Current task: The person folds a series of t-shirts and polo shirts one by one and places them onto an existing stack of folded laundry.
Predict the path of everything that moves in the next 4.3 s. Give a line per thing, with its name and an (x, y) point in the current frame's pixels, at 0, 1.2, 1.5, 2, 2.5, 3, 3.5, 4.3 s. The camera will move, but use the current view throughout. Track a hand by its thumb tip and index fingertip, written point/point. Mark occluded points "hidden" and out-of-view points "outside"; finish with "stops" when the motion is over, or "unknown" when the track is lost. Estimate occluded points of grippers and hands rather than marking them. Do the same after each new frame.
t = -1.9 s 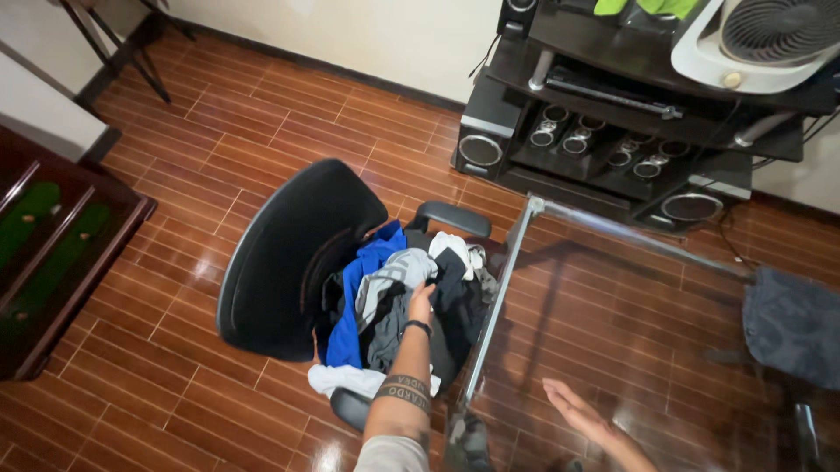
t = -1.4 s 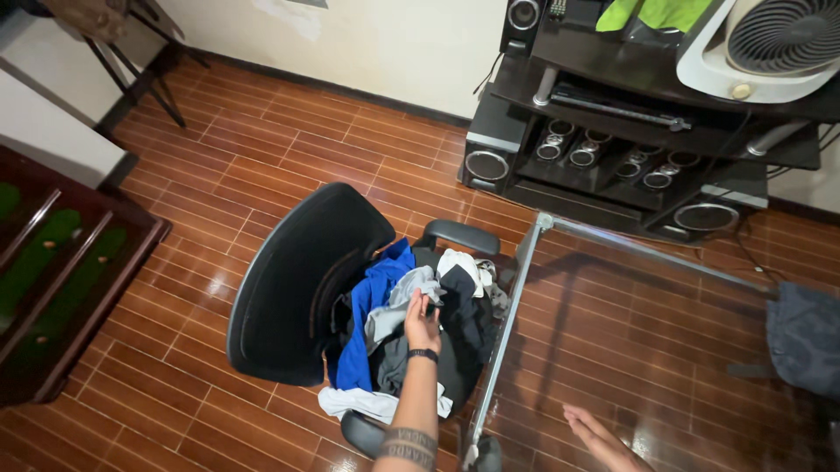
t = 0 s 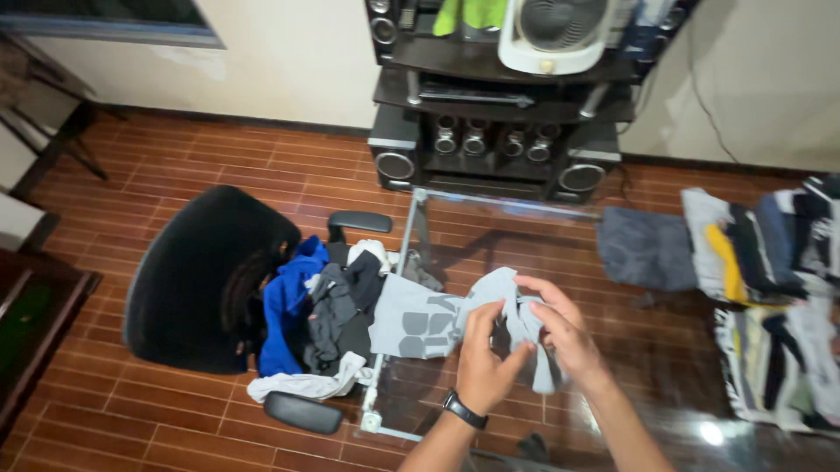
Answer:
light gray printed t-shirt: (462, 321) (498, 335) (502, 335) (490, 339) (487, 340) (491, 342) (531, 341) (557, 350)
left hand: (528, 343)/(503, 303) (582, 344)/(592, 330) (578, 378)/(552, 327) (538, 338)/(545, 340) (540, 337)/(547, 341) (570, 376)/(576, 376) (489, 335)/(494, 325) (483, 324)/(491, 305)
right hand: (529, 308)/(514, 283) (570, 343)/(560, 362) (587, 330)/(571, 324) (568, 349)/(542, 350) (566, 355)/(552, 371) (559, 349)/(543, 342) (610, 335)/(581, 322) (705, 324)/(647, 312)

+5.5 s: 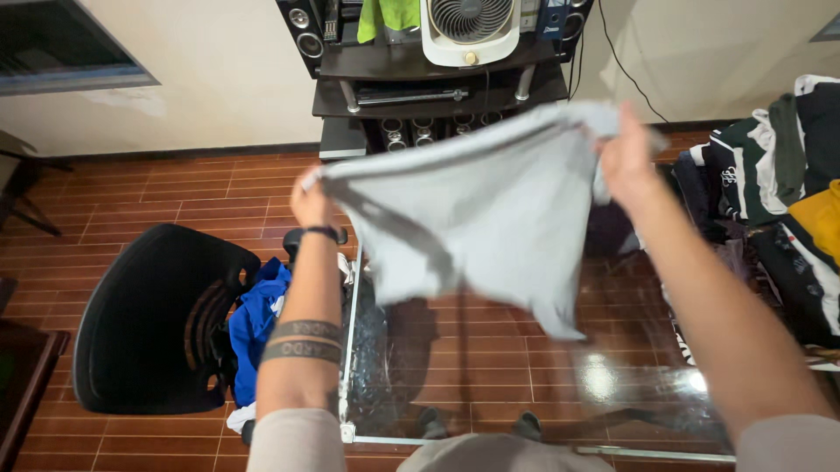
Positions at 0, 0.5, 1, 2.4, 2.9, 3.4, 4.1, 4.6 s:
light gray printed t-shirt: (472, 210) (482, 240) (478, 288) (472, 276) (474, 297) (474, 300) (475, 303) (490, 312)
left hand: (324, 177)/(317, 166) (329, 270)/(321, 260) (348, 374)/(358, 362) (362, 332)/(346, 321) (345, 359)/(336, 342) (520, 344)/(524, 322) (413, 276)/(399, 257) (378, 268)/(362, 256)
right hand: (623, 99)/(602, 107) (616, 280)/(613, 269) (588, 355)/(589, 356) (584, 310)/(601, 294) (595, 351)/(610, 309) (519, 314)/(517, 288) (554, 280)/(554, 257) (539, 241)/(541, 218)

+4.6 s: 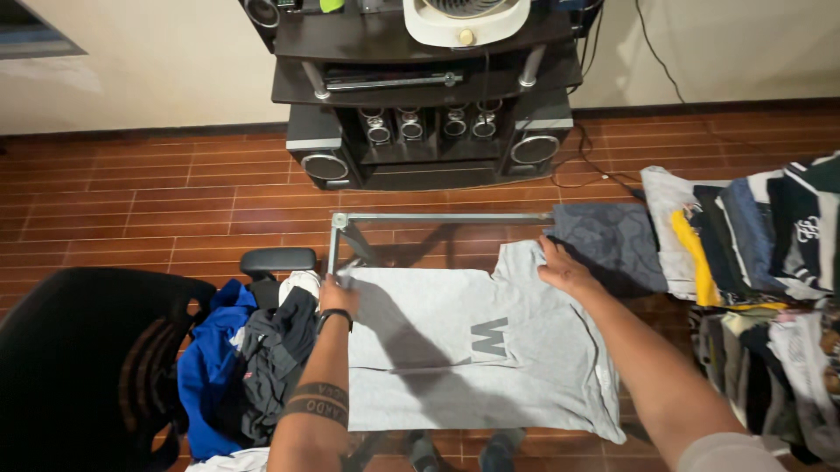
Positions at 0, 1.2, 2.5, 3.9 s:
light gray printed t-shirt: (479, 347) (458, 364) (491, 366) (500, 371)
left hand: (350, 289)/(333, 273) (350, 365)/(330, 339) (403, 346)/(386, 320) (407, 417)/(398, 403)
right hand: (539, 269)/(542, 238) (559, 390)/(567, 358) (549, 422)/(567, 383) (492, 403)/(475, 385)

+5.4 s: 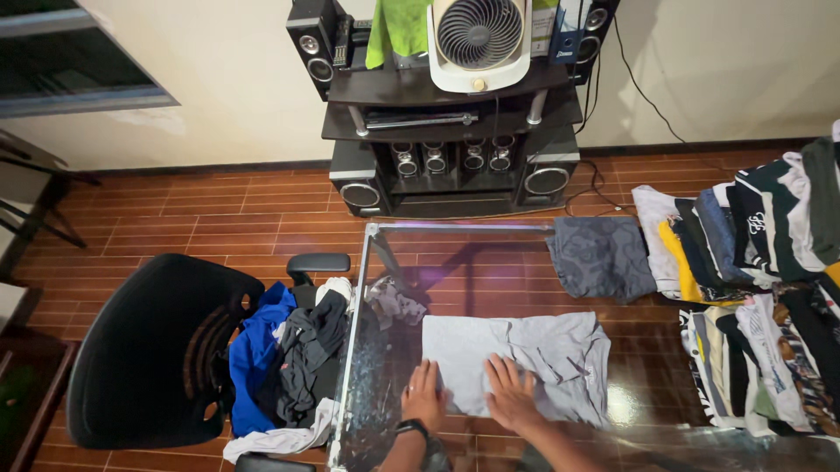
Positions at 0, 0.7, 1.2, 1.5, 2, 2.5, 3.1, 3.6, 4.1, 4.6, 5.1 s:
light gray printed t-shirt: (516, 366) (516, 366) (515, 363) (515, 363) (517, 363) (518, 360) (576, 368) (557, 371) (560, 379) (566, 381) (595, 251)
left hand: (445, 392)/(433, 362) (447, 380)/(421, 349) (464, 390)/(438, 349) (455, 389)/(440, 345) (436, 385)/(420, 368) (456, 369)/(449, 372) (601, 372)/(588, 354) (548, 395)/(528, 376) (538, 382)/(507, 361) (539, 388)/(530, 379) (553, 300)/(527, 295)
right hand: (487, 392)/(486, 361) (491, 400)/(490, 366) (483, 383)/(478, 349) (484, 378)/(484, 340) (500, 397)/(500, 363) (552, 402)/(557, 366) (614, 447)/(619, 452) (562, 414)/(577, 412) (585, 412)/(602, 395) (617, 393)/(609, 374) (656, 278)/(673, 261)

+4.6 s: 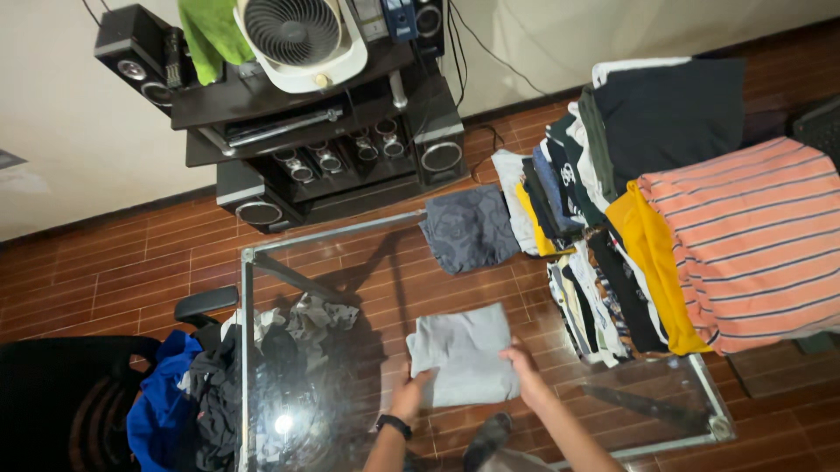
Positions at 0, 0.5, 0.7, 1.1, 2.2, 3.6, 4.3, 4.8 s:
light gray printed t-shirt: (463, 355) (471, 224) stops
royal blue polo shirt: (160, 399) (160, 399) (160, 399) (160, 399) (160, 399) (170, 407) (152, 418) (149, 412)
left hand: (431, 371)/(426, 364) (437, 282)/(418, 281) (436, 341)/(426, 340) (412, 363)/(430, 366) (333, 401)/(333, 395) (207, 446)/(202, 436) (172, 439)/(152, 428) (175, 413)/(158, 402)
right hand: (501, 356)/(496, 338) (517, 239)/(532, 218) (491, 297)/(493, 297) (439, 355)/(441, 344) (351, 404)/(357, 389) (328, 414)/(336, 404) (307, 424)/(320, 413) (303, 425)/(312, 415)

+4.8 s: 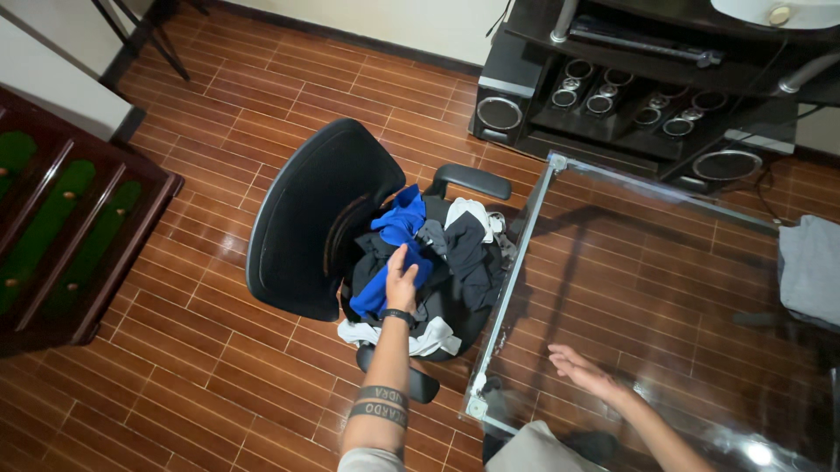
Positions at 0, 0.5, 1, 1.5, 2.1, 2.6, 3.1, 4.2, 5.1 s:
royal blue polo shirt: (395, 249) (416, 236) (468, 231) (564, 291) (673, 318) (708, 398) (755, 352) (763, 419) (763, 414)
left hand: (416, 264)/(405, 245) (422, 233)/(406, 209) (455, 243)/(441, 199) (577, 320)/(523, 243) (586, 320)/(607, 309) (615, 288)/(603, 292) (746, 383)/(748, 333) (787, 402)/(798, 372) (822, 390)/(827, 369)
right hand: (554, 359)/(547, 350) (550, 347)/(545, 339) (533, 278)/(548, 235) (570, 262)/(575, 224) outside (831, 455)/(833, 405) outside (805, 403)/(787, 345) (797, 398)/(759, 369)

